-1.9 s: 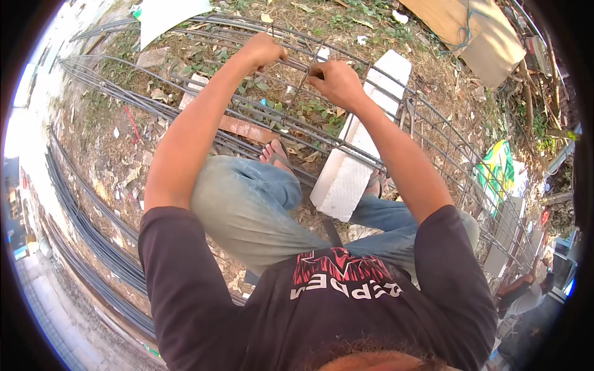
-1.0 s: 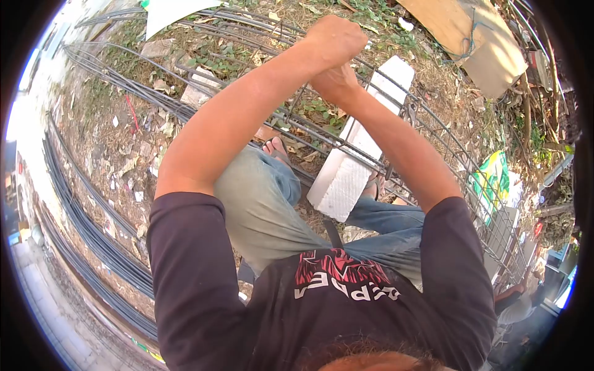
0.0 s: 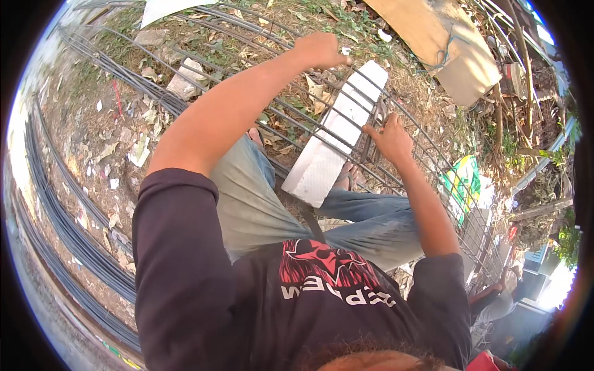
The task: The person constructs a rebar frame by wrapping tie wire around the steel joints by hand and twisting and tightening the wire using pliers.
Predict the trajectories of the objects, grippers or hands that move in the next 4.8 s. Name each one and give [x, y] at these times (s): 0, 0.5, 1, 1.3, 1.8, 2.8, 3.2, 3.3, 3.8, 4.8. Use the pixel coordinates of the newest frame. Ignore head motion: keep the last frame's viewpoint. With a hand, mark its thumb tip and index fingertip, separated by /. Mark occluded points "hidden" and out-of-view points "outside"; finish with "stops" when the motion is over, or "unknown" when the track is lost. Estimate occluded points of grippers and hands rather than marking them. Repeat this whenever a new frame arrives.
long black pliers with orange bands: [375, 125] [374, 111] [345, 65] [336, 50] [317, 50] [321, 47] [328, 53] [332, 49] [325, 28] [329, 32]
left hand: [346, 58]/[322, 60] [276, 36]/[271, 37] [281, 30]/[280, 30] [281, 30]/[279, 32] [291, 26]/[288, 29] [275, 28]/[263, 30] [299, 79]/[298, 54] [316, 83]/[314, 54] [330, 56]/[324, 48] [335, 54]/[329, 50]
right hand: [368, 127]/[389, 122] [381, 122]/[383, 109] [358, 64]/[363, 62] [350, 49]/[355, 50] [339, 51]/[341, 49] [333, 45]/[341, 42] [342, 57]/[342, 49] [347, 62]/[345, 48] [340, 21]/[327, 6] [335, 21]/[328, 14]

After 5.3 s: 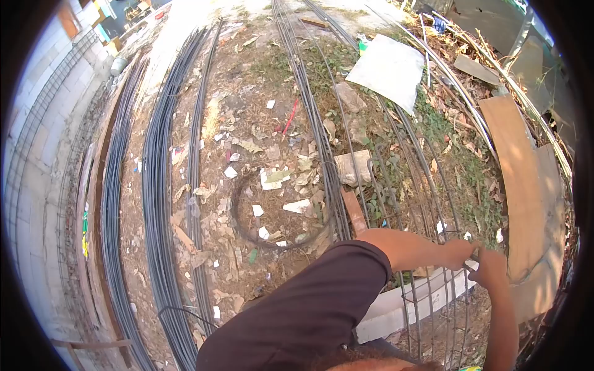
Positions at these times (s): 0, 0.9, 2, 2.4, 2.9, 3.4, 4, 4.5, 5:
long black pliers with orange bands: [475, 257] [437, 310] [433, 327] stops
thin tie wire: hidden hidden [473, 233] [466, 239] [488, 269] [510, 305] [464, 369] [453, 366] [464, 327]
left hand: [458, 270]/[473, 245] [456, 207]/[437, 214] [473, 256]/[462, 244] [471, 241]/[465, 231] [458, 238]/[456, 238] [506, 290]/[506, 279] outside/[463, 364] [451, 366]/[450, 362] [472, 321]/[466, 323]
right hand: [476, 269]/[483, 256] [428, 318]/[423, 318] [424, 318]/[428, 310] [451, 259]/[454, 254] [444, 255]/[442, 253] [505, 331]/[504, 319] outside/[468, 367] outside/[455, 365] [446, 340]/[455, 337]

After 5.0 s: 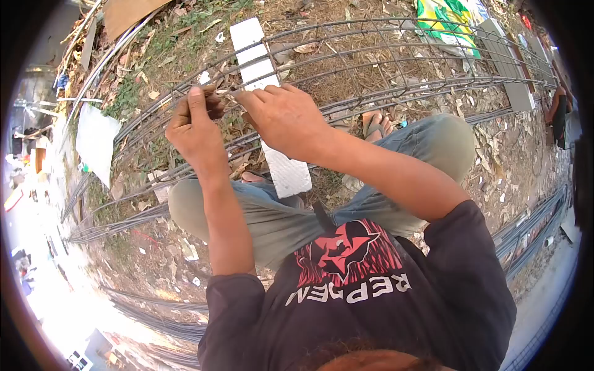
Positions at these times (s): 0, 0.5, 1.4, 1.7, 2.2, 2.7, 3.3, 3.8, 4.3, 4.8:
thin tie wire: [221, 92] [249, 121] [351, 5] [337, 41] [329, 44] [334, 43] [337, 48] stops
left hand: [201, 89]/[217, 90] [191, 107]/[203, 108] outside [316, 36]/[309, 43] [331, 49]/[328, 58] [332, 48]/[329, 46] [336, 55]/[334, 49] stops
right hand: [249, 115]/[245, 97] [296, 143]/[302, 143] [380, 24]/[370, 15] [372, 52]/[374, 51] [349, 58]/[348, 52] [347, 48]/[349, 44] [340, 47]/[345, 46] [349, 49]/[353, 50] [355, 56]/[354, 55] [349, 50]/[354, 45]

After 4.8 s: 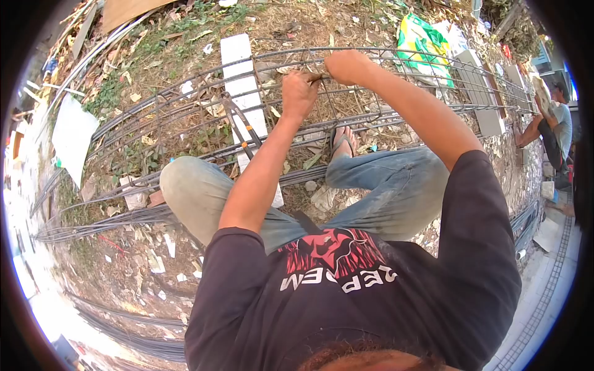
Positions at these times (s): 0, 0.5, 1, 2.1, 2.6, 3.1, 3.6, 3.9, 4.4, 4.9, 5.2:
long black pliers with orange bands: [242, 131] [242, 131] [265, 98] [346, 49] [347, 61] [345, 65] [347, 55] [360, 75] [348, 64] [336, 54] [357, 66]
left hand: [317, 81]/[318, 76] [322, 94]/[320, 74] [347, 132]/[337, 99] [329, 125]/[320, 103] stops
right hand: [331, 75]/[336, 70] [245, 97]/[261, 77] [262, 97]/[264, 98] [372, 51]/[357, 42] [357, 62]/[359, 50] [368, 68]/[360, 55] [362, 53]/[351, 49] [366, 94]/[373, 81] [359, 71]/[375, 64] [352, 56]/[355, 40] [366, 81]/[382, 72]

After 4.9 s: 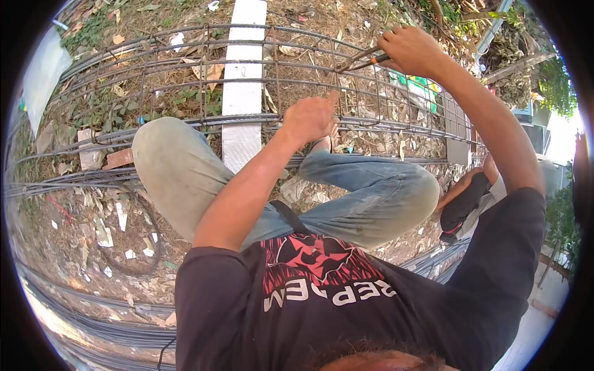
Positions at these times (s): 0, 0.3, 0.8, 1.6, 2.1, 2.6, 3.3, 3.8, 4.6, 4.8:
long black pliers with orange bands: [371, 57] [378, 75] [370, 70] [381, 87] [355, 83] [347, 71] [285, 100] stops
thin tie wire: hidden hidden hidden hidden hidden [314, 36] [341, 40] [377, 54] [400, 57] [404, 72]
left hand: [335, 122]/[332, 98] [335, 122]/[330, 100] [335, 122]/[337, 98] [335, 62]/[335, 59] [349, 39]/[347, 40] [298, 33]/[292, 34] [320, 8]/[326, 4] [366, 29]/[363, 42] [391, 56]/[377, 86] [390, 69]/[371, 93]
right hand: [382, 63]/[390, 50] [386, 91]/[401, 87] [381, 79]/[380, 78] [402, 99]/[395, 109] [385, 106]/[378, 106] [371, 94]/[364, 85] [360, 61]/[337, 61] [408, 74]/[395, 62] [414, 73]/[406, 52] [420, 85]/[410, 68]

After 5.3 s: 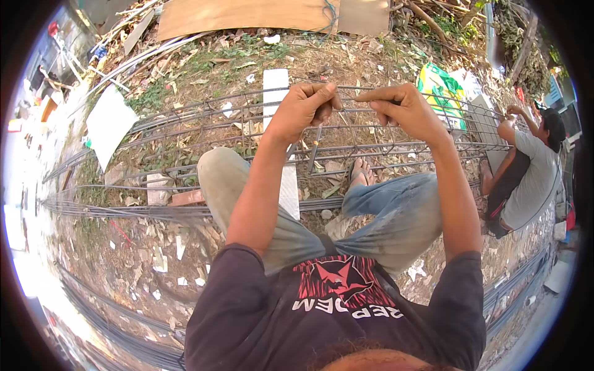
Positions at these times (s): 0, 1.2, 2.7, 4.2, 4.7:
thin tie wire: [349, 98] [330, 89] [336, 87] [337, 85] [328, 79]
left hand: [335, 84]/[338, 108] [307, 66]/[316, 82] [330, 82]/[327, 85] [333, 83]/[331, 82] [332, 88]/[332, 84]
right hand: [372, 106]/[360, 101] [347, 106]/[343, 109] [344, 95]/[347, 95] [344, 93]/[346, 93] [335, 74]/[335, 73]

